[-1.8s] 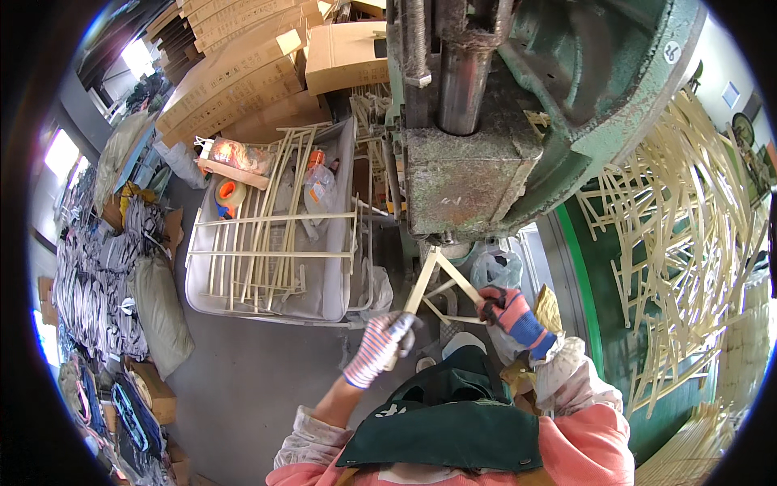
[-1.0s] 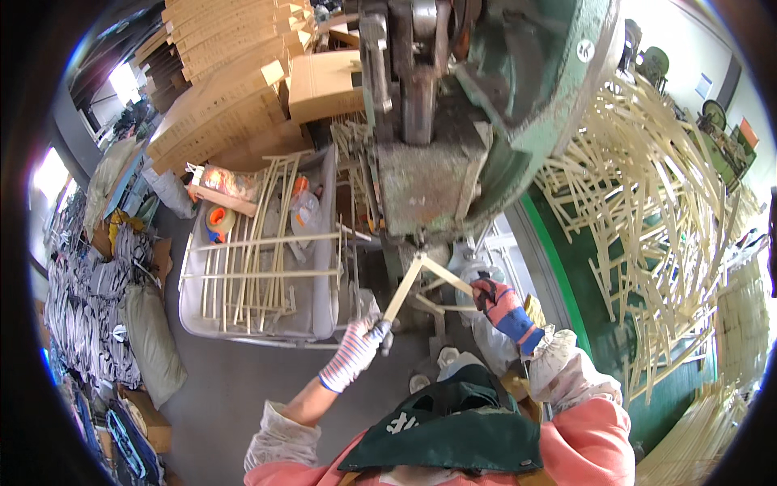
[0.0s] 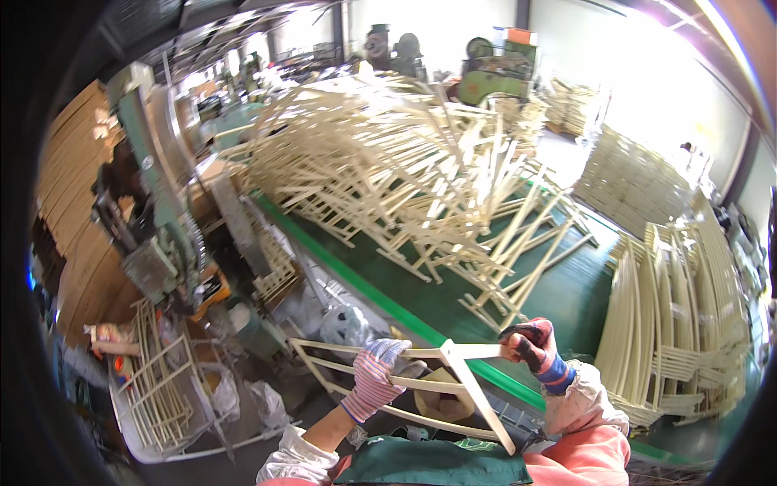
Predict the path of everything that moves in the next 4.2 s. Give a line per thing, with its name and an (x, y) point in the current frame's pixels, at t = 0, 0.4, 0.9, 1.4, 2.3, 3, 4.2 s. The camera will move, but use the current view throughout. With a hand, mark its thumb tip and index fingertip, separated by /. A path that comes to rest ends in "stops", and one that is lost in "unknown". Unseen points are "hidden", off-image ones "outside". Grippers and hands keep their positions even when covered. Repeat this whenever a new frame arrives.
cream hinged metal rack frame: (407, 383) (461, 368) (410, 368) (380, 355) (377, 429) (344, 424) (535, 418)
left hand: (417, 368)/(404, 342) (495, 391)/(475, 343) (362, 398)/(357, 394) (314, 383)/(317, 378) outside (318, 456)/(311, 448) (539, 295)/(540, 296)
right hand: (510, 339)/(503, 350) (533, 355)/(526, 360) (478, 365)/(476, 359) (468, 328)/(461, 331) (460, 382)/(460, 384) (448, 414)/(448, 418) outside

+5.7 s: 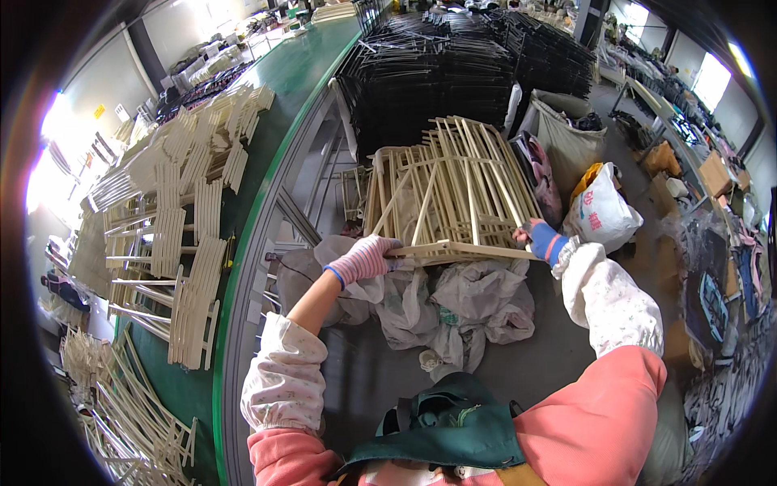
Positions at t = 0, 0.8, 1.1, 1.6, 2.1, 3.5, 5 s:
cream hinged metal rack frame: (447, 213) (449, 241) (466, 181) (487, 182) (480, 189) (418, 169) (418, 169)
left hand: (401, 263)/(401, 253) (441, 290)/(441, 295) (470, 216)/(466, 222) (502, 206)/(501, 209) (502, 216)/(502, 213) (453, 401)/(450, 395) (201, 393)/(201, 390)
right hand: (519, 225)/(516, 231) (524, 288)/(525, 284) (542, 223)/(541, 222) (547, 209)/(547, 212) (542, 231)/(544, 227) (474, 261)/(479, 244) (186, 264)/(201, 274)

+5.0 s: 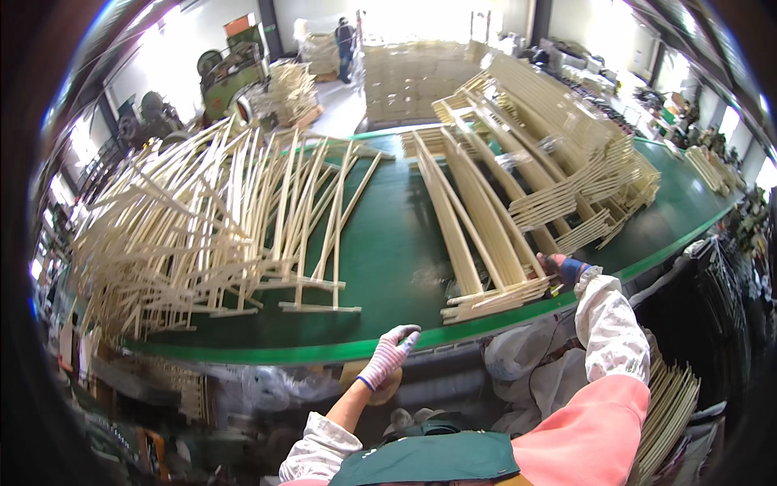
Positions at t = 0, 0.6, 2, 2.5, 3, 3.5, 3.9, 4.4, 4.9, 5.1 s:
pair of cream metal rack sections: (474, 221) (466, 214) (414, 229) (394, 229) (398, 198) (476, 83) (407, 285) (234, 474) outside outside
stack of cream metal rack sections: (478, 237) (466, 228) (412, 238) (391, 234) stops
left hand: (418, 335)/(419, 330) (436, 216)/(448, 228) (369, 229)/(379, 231) (351, 285)/(373, 296) (363, 317)/(376, 314) (374, 308)/(355, 290) (313, 356)/(264, 358) (231, 472)/(200, 465) outside outside
right hand: (539, 250)/(536, 271) (502, 226)/(497, 242) (454, 250)/(451, 262) (443, 281)/(440, 273) (422, 268)/(428, 259) (606, 100)/(604, 88) (596, 122)/(598, 109) (228, 458)/(216, 447) (222, 471)/(228, 474) (254, 440)/(259, 440)

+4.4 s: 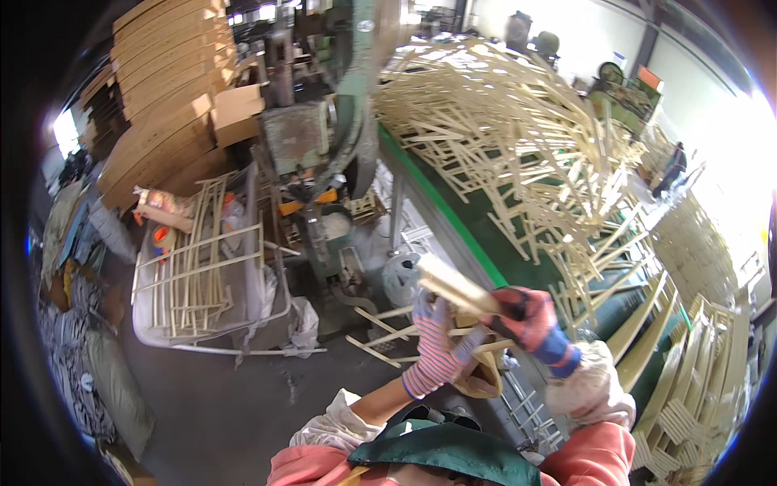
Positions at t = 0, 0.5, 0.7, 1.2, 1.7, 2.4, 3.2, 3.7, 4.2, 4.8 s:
pair of cream metal rack sections: (425, 316) (367, 322) (324, 297) (298, 360) (386, 287) (334, 259) (335, 262) (335, 264) (339, 271) (331, 263)
left hand: (482, 328)/(454, 287) (341, 280)/(354, 285) (267, 262)/(287, 282) (171, 266)/(183, 278) (264, 296)/(271, 309) (320, 225)/(319, 239) (317, 228)/(319, 237) (319, 232)/(319, 239) (309, 238)/(309, 231) (314, 227)/(316, 219)
right hand: (498, 320)/(497, 302) (402, 295)/(388, 299) (394, 298)/(393, 302) (416, 313)/(416, 313) (595, 183)/(590, 177) (353, 243)/(347, 243) (339, 243)/(338, 241) (337, 238)/(335, 236) (325, 234)/(317, 234) (332, 240)/(325, 224)

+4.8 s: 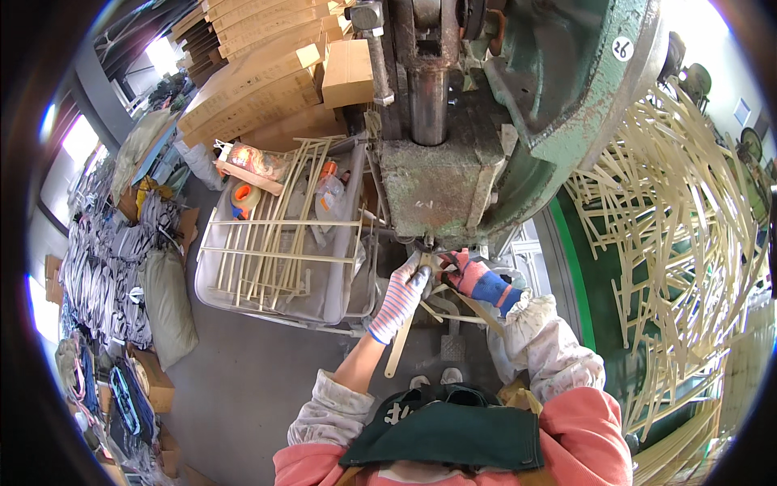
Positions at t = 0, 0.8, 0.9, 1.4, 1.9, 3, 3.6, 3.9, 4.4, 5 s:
pair of cream metal rack sections: (435, 304) (425, 303) (427, 301) (426, 300) (431, 303) (394, 291) (414, 390) (393, 391) (405, 393) (426, 303)
left hand: (428, 268)/(432, 255) (393, 311)/(398, 316) (387, 311)/(392, 321) (384, 303)/(385, 313) (375, 299)/(375, 300) (218, 362)/(224, 359) (326, 394)/(328, 383) (359, 378)/(361, 365) (403, 372)/(412, 364) (416, 262)/(415, 259)
right hand: (443, 277)/(439, 252) (467, 297)/(462, 298) (470, 296)/(469, 306) (474, 291)/(473, 301) (472, 295)/(472, 296) (564, 312)/(549, 304) (464, 384)/(460, 377) (429, 395)/(427, 378) (436, 355)/(436, 335) (452, 278)/(453, 274)

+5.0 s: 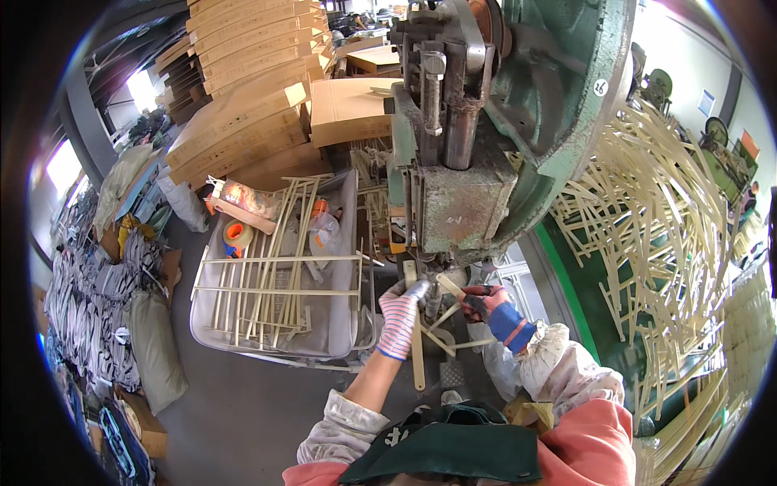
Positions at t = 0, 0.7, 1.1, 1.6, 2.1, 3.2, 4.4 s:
pair of cream metal rack sections: (437, 322) (443, 330) (432, 331) (442, 331) (455, 322) (451, 334) (438, 332)
left hand: (425, 284)/(424, 281) (436, 295)/(425, 303) (418, 297)/(415, 302) (418, 297)/(420, 296) (430, 296)/(427, 282) (433, 300)/(427, 282) (436, 294)/(438, 283)
right hand: (459, 296)/(458, 294) (444, 275)/(442, 276) (420, 282)/(420, 281) (428, 281)/(427, 279) (451, 275)/(447, 266) (442, 290)/(445, 296) (443, 293)/(439, 293)

